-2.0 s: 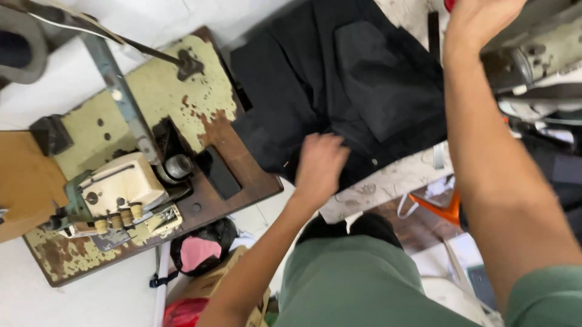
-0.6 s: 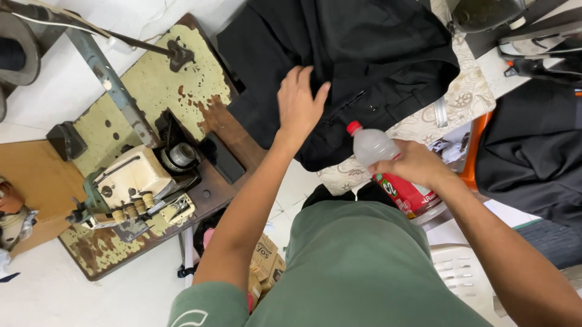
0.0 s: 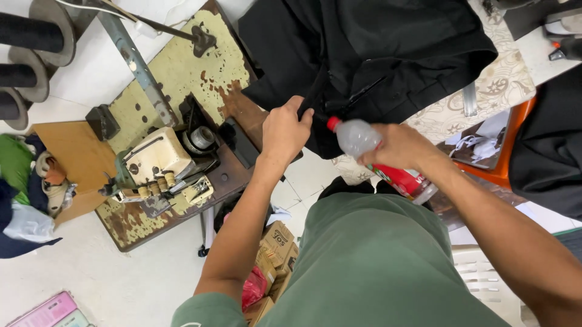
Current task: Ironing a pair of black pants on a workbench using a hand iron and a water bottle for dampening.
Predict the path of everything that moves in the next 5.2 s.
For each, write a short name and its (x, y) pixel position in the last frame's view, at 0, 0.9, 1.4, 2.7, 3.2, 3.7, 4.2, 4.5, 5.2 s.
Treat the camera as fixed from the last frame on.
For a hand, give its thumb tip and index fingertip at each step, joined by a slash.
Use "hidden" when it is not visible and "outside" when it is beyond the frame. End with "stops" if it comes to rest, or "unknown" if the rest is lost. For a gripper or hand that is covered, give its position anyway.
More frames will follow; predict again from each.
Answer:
black pants: (359, 59) (356, 61) (340, 55) (353, 61) (369, 69) (345, 64) (350, 56) (355, 55) (360, 59)
plastic water bottle with red cap and label: (380, 159) (412, 187) (392, 150) (201, 79) stops
black and chrome clothes iron: (566, 38) (566, 38) (566, 38) outside (450, 151) (384, 106) (371, 109) (372, 110) (369, 116)
left hand: (310, 111)/(307, 109) (318, 125)/(315, 119) (309, 124)/(291, 105) (376, 128)/(382, 100) (359, 48)/(366, 41) (362, 46)/(346, 12) (321, 136)/(318, 143) (325, 136)/(328, 137) (322, 140)/(327, 139)
right hand: (357, 164)/(365, 133) (388, 201)/(403, 162) (373, 177)/(378, 126) outside (444, 149)/(452, 114) (368, 94)/(382, 69) (353, 111)/(361, 83) (357, 110)/(365, 82) (364, 124)/(362, 95)

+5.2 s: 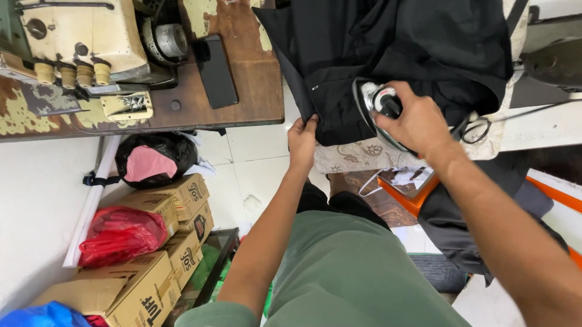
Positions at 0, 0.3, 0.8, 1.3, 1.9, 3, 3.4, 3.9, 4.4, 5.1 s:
black pants: (391, 50) (390, 52) (393, 43) (389, 47) (390, 43) (417, 7) outside outside outside (398, 23)
black and chrome clothes iron: (387, 114) (386, 110) (383, 94) (391, 101) (396, 95) (452, 99) (462, 86) (467, 77) (433, 56) (373, 84)
left hand: (316, 114)/(319, 115) (314, 117)/(319, 118) (313, 118)/(317, 127) (313, 117)/(319, 123) (313, 118)/(320, 118) (476, 70)/(507, 70) (521, 47)/(535, 61) (497, 56)/(529, 59) (462, 30)/(478, 9) (345, 115)/(322, 120)
right hand: (375, 119)/(385, 89) (371, 111)/(383, 83) (370, 75)/(390, 56) (383, 81)/(411, 71) (390, 78)/(419, 71) (389, 108)/(417, 104) (394, 95)/(421, 94) (398, 93)/(423, 92) (393, 68)/(412, 56) (355, 69)/(375, 44)

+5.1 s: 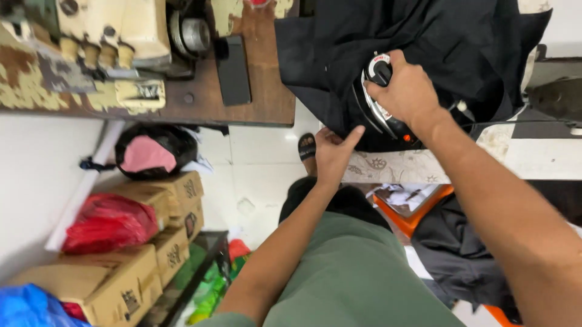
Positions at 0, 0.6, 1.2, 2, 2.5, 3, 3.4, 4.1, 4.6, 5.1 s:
black pants: (414, 45) (405, 40) (403, 39) (392, 49) (403, 37) (409, 49) (406, 54) (402, 57) (409, 47) (422, 41)
black and chrome clothes iron: (387, 98) (390, 119) (375, 110) (376, 110) (382, 106) (397, 131) (393, 129) (405, 108) (402, 101) (398, 114)
left hand: (355, 126)/(330, 129) (335, 137)/(330, 139) (352, 134)/(352, 139) (348, 138)/(348, 158) (351, 135)/(352, 140) (358, 139)/(356, 144) (356, 139)/(354, 144) (358, 137)/(356, 145) (361, 137)/(356, 140) (374, 142)/(355, 150)
right hand: (369, 83)/(390, 63) (378, 129)/(373, 100) (363, 116)/(361, 86) (364, 116)/(363, 91) (364, 111)/(366, 81) (380, 124)/(395, 100) (383, 121)/(402, 97) (393, 86)/(417, 79) (396, 79)/(421, 68) (391, 110)/(417, 103)

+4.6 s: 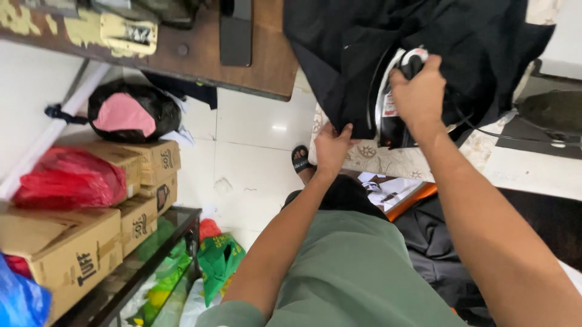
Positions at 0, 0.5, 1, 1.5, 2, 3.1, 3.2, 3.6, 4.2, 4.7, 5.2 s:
black pants: (414, 41) (426, 39) (408, 54) (405, 54) (416, 54) (414, 48) (411, 51) (414, 50) (422, 52) (464, 46) outside
black and chrome clothes iron: (398, 95) (385, 113) (387, 119) (386, 121) (378, 109) (389, 115) (392, 110) (373, 135) (545, 189) (532, 185) (532, 185)
left hand: (352, 125)/(347, 128) (365, 131)/(345, 138) (348, 141)/(337, 146) (345, 139)/(341, 147) (348, 124)/(338, 132) (338, 129)/(329, 134) (340, 131)/(329, 136) (343, 139)/(327, 133) (359, 70)/(338, 66) (366, 54)/(348, 83) unknown
right hand: (396, 72)/(421, 65) (387, 102)/(412, 99) (399, 95)/(423, 101) (393, 103)/(415, 107) (382, 87)/(404, 80) (399, 91)/(422, 97) (406, 83)/(428, 89) (374, 131)/(398, 124) (542, 209)/outside (473, 196)/(470, 200) outside

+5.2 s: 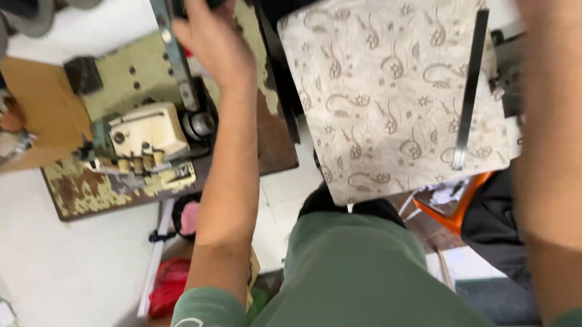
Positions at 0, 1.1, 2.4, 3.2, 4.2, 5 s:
black pants: (205, 5) (383, 90) (371, 95) (374, 94) (370, 88) (373, 84)
black and chrome clothes iron: (569, 143) (569, 143) (569, 143) (401, 179) (370, 149) (368, 145)
right hand: (494, 13)/(475, 25) (416, 100)/(407, 105) (486, 194)/(511, 189) (408, 182)/(429, 158) (357, 137)/(379, 127) (357, 123)/(381, 116)

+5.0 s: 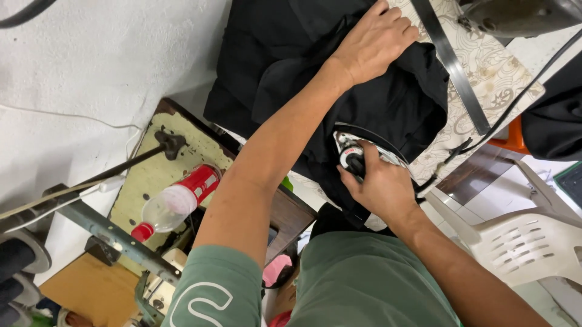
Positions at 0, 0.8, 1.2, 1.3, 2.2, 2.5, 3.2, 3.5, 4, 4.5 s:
black pants: (332, 100) (319, 109) (319, 109) (319, 109) (319, 103) (318, 112) (318, 110) (314, 110) (315, 133) (314, 136)
black and chrome clothes iron: (368, 162) (365, 145) (363, 132) (378, 148) (360, 136) (365, 136) (363, 138) (360, 130) (368, 146) (380, 174)
left hand: (391, 36)/(405, 38) (381, 70)/(385, 15) (275, 168)/(264, 163) (289, 174)/(280, 171) (306, 170)/(308, 171) (307, 171)/(310, 172) (306, 172)/(308, 174) (304, 174)/(307, 176) (328, 200)/(326, 219) (338, 205)/(336, 217)
right hand: (341, 169)/(361, 143) (341, 154)/(366, 133) (341, 142)/(368, 126) (361, 163)/(389, 148) (336, 149)/(364, 129) (347, 156)/(372, 136) (341, 156)/(365, 135) (333, 143)/(356, 123) (338, 166)/(359, 142) (365, 206)/(375, 177)

